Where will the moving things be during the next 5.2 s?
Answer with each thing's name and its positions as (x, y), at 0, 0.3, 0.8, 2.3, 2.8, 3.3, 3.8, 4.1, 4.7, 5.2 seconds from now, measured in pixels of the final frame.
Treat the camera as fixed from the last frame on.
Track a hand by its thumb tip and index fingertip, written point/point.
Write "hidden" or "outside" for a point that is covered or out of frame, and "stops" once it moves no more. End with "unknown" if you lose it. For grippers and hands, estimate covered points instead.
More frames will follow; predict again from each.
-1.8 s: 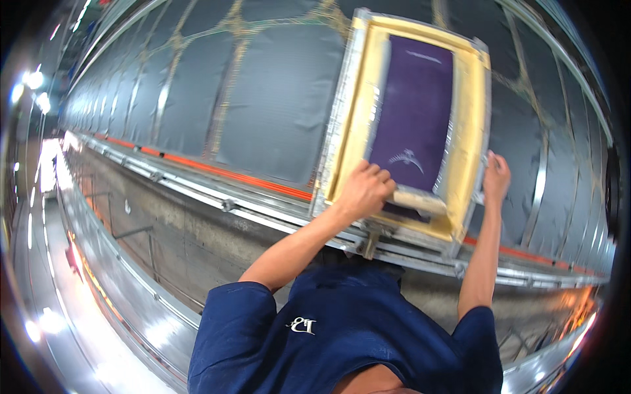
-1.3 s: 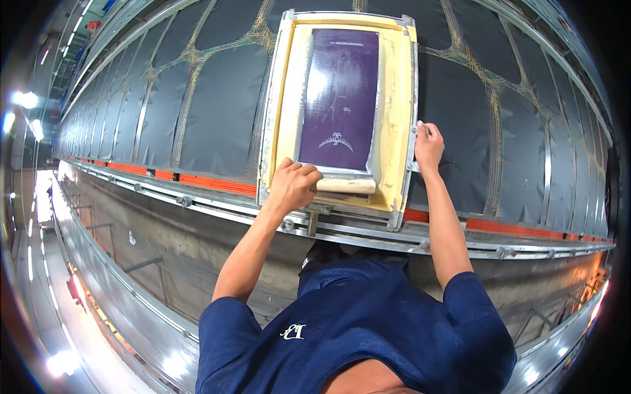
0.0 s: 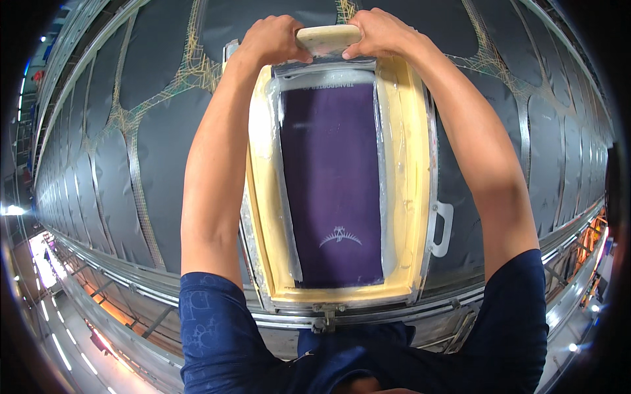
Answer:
wooden-handled squeegee: (328, 41) (343, 156) (351, 216) (350, 255) (334, 32) (335, 87) (351, 271) (349, 271) (227, 272) (211, 287)
yellow and purple printing screen frame: (333, 177) (333, 177) (333, 177) (333, 177) (333, 177) (333, 177) (333, 177) (336, 155) (227, 166) (214, 173)
left hand: (307, 62)/(301, 40) (317, 169)/(314, 155) (326, 222)/(319, 214) (327, 258)/(322, 253) (310, 52)/(304, 32) (312, 107)/(310, 84) (327, 272)/(322, 271) (325, 275)/(325, 269) (213, 275)/(211, 269) (196, 284)/(196, 279)
right hand: (350, 56)/(353, 41) (365, 169)/(371, 156) (372, 219)/(378, 210) (371, 255)/(375, 248) (353, 50)/(351, 33) (358, 106)/(358, 86) (366, 270)/(374, 252) (444, 174)/(445, 175) (309, 183)/(317, 184) (272, 188)/(280, 188)

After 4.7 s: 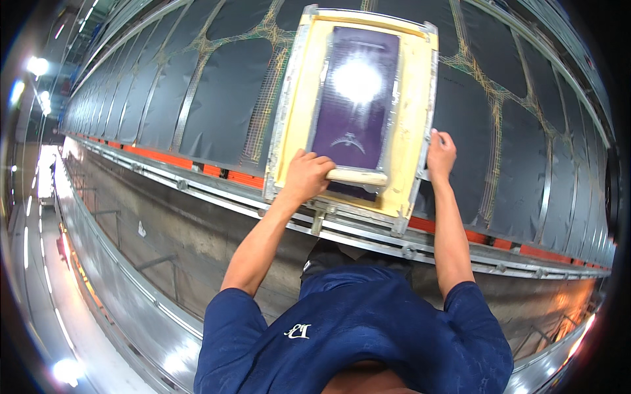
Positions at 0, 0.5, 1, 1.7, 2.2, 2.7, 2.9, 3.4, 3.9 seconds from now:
wooden-handled squeegee: (347, 176) (314, 193) (350, 49) (347, 66) (327, 149) (359, 26) (358, 25) (339, 97) (328, 152)
yellow and purple printing screen frame: (355, 110) (339, 113) stops
left hand: (325, 179)/(333, 168) (292, 188)/(303, 178) (329, 51)/(334, 43) (331, 74)/(333, 62) (308, 146)/(308, 141) (342, 34)/(343, 23) (343, 33)/(344, 22) (321, 103)/(324, 93) (307, 151)/(310, 143)
right hand: (435, 130)/(435, 137) (408, 126)/(409, 131) (374, 52)/(382, 40) (360, 78)/(365, 68) (342, 157)/(349, 150) (368, 38)/(374, 31) (368, 36)/(373, 30) (353, 109)/(357, 99) (344, 159)/(350, 151)

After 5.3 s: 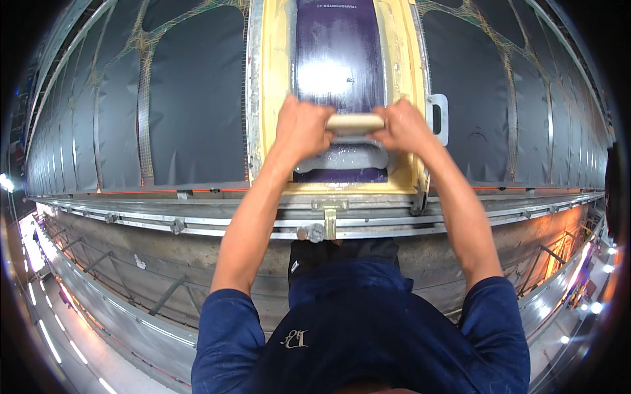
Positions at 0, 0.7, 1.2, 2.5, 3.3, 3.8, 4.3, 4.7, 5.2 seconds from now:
wooden-handled squeegee: (353, 124) (352, 171) (191, 178) outside (197, 159) outside (199, 18) (195, 160) (196, 30)
yellow and purple printing screen frame: (338, 81) (344, 83) (208, 84) (205, 92) stops
left hand: (328, 132)/(327, 122) (316, 179)/(322, 165) (178, 192)/(177, 178) (189, 16)/(193, 1) (185, 163)/(182, 156) (188, 16)/(190, 2) (186, 36)/(188, 20) (184, 163)/(180, 155) (182, 46)/(181, 35)
right hand: (371, 135)/(374, 123) (447, 86)/(448, 92) (279, 76)/(287, 77) (216, 3)/outside (212, 159)/(214, 151) (217, 6)/outside (211, 26)/(217, 13) (210, 158)/(211, 151) (212, 35)/(216, 25)

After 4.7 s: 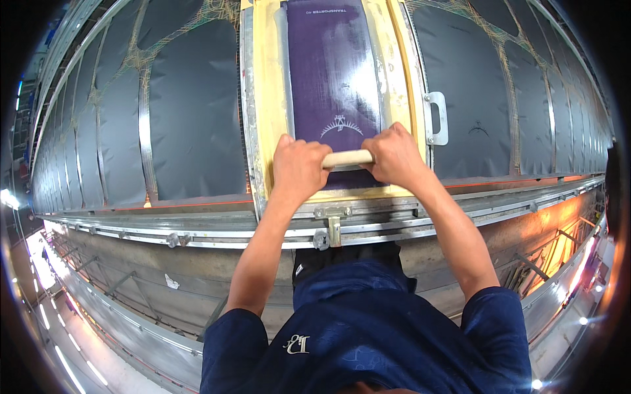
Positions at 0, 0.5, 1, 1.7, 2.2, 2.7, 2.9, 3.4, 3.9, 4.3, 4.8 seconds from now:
wooden-handled squeegee: (347, 160) (331, 18) outside (353, 166) (339, 168) (213, 195) (215, 209) (199, 65) (197, 63) (200, 204) (181, 197)
yellow and purple printing screen frame: (333, 89) (333, 89) (333, 89) (330, 90) (327, 84) (211, 103) (213, 105) (203, 108) (200, 114) stops
left hand: (330, 163)/(326, 153) (314, 30)/(310, 18) outside (329, 172)/(337, 151) (308, 179)/(313, 165) (197, 207)/(195, 194) (201, 217)/(200, 203) (179, 81)/(184, 69) (184, 74)/(184, 69) (188, 204)/(189, 193) (183, 209)/(181, 198)
right hand: (366, 158)/(371, 150) (352, 28)/(355, 19) outside (398, 120)/(403, 105) (433, 76)/(435, 85) (288, 86)/(295, 92) (292, 86)/(300, 90) (288, 118)/(293, 111) (342, 232)/(354, 220) (297, 230)/(317, 217) (341, 227)/(363, 217)

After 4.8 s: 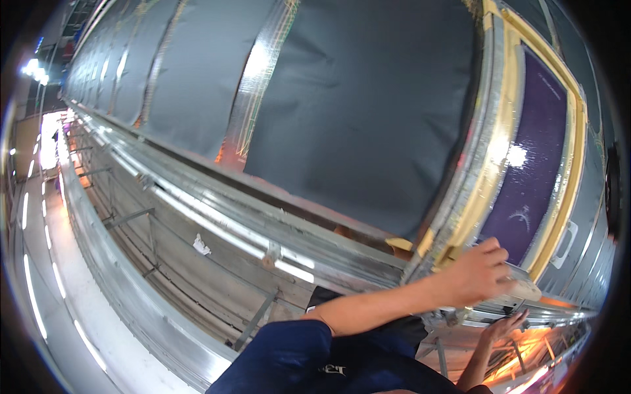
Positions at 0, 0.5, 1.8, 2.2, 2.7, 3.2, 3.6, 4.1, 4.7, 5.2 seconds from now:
wooden-handled squeegee: (511, 283) (514, 285) (507, 288) (521, 251) (514, 249) (473, 196) (539, 195) (562, 71) (554, 81) (511, 251)
left hand: (494, 291)/(507, 281) (499, 307)/(511, 291) (493, 278)/(498, 264) (522, 233)/(531, 239) (521, 226)/(524, 235) (468, 225)/(452, 213) (524, 218)/(519, 209) (552, 65)/(550, 54) (541, 80)/(537, 60) (491, 245)/(493, 243)
right hand: (522, 313)/(528, 307) (521, 324)/(526, 320) (508, 313)/(515, 309) (511, 327)/(519, 313) (524, 321)/(528, 311) (538, 296)/(540, 287) (569, 265)/(573, 255) (567, 92)/(567, 79) (561, 104)/(563, 97) (518, 259)/(527, 255)

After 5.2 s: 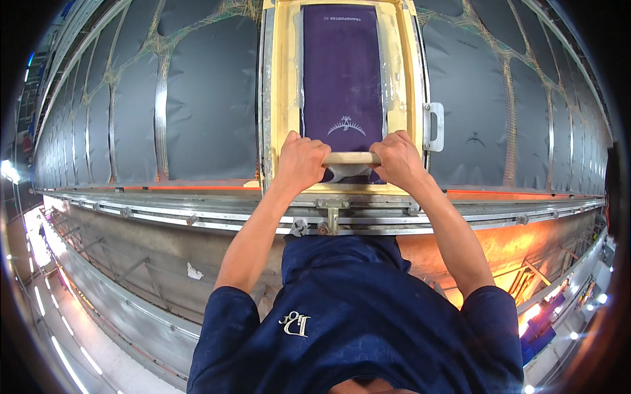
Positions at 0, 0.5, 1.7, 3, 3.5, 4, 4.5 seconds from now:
wooden-handled squeegee: (351, 160) outside (352, 139) (352, 156) (353, 164) (219, 174) (215, 147)
yellow and purple printing screen frame: (342, 91) (342, 91) (342, 91) (342, 91) (346, 96) (232, 95) (231, 99)
left hand: (324, 163)/(320, 160) (324, 6)/outside (328, 146)/(324, 138) (326, 159)/(330, 151) (320, 170)/(330, 156) (196, 181)/(199, 171) (193, 154)/(197, 143)
right hand: (372, 164)/(378, 157) (363, 7)/outside (374, 147)/(379, 139) (371, 165)/(377, 152) (439, 95)/(442, 99) (303, 88)/(309, 95) (297, 100)/(306, 103)

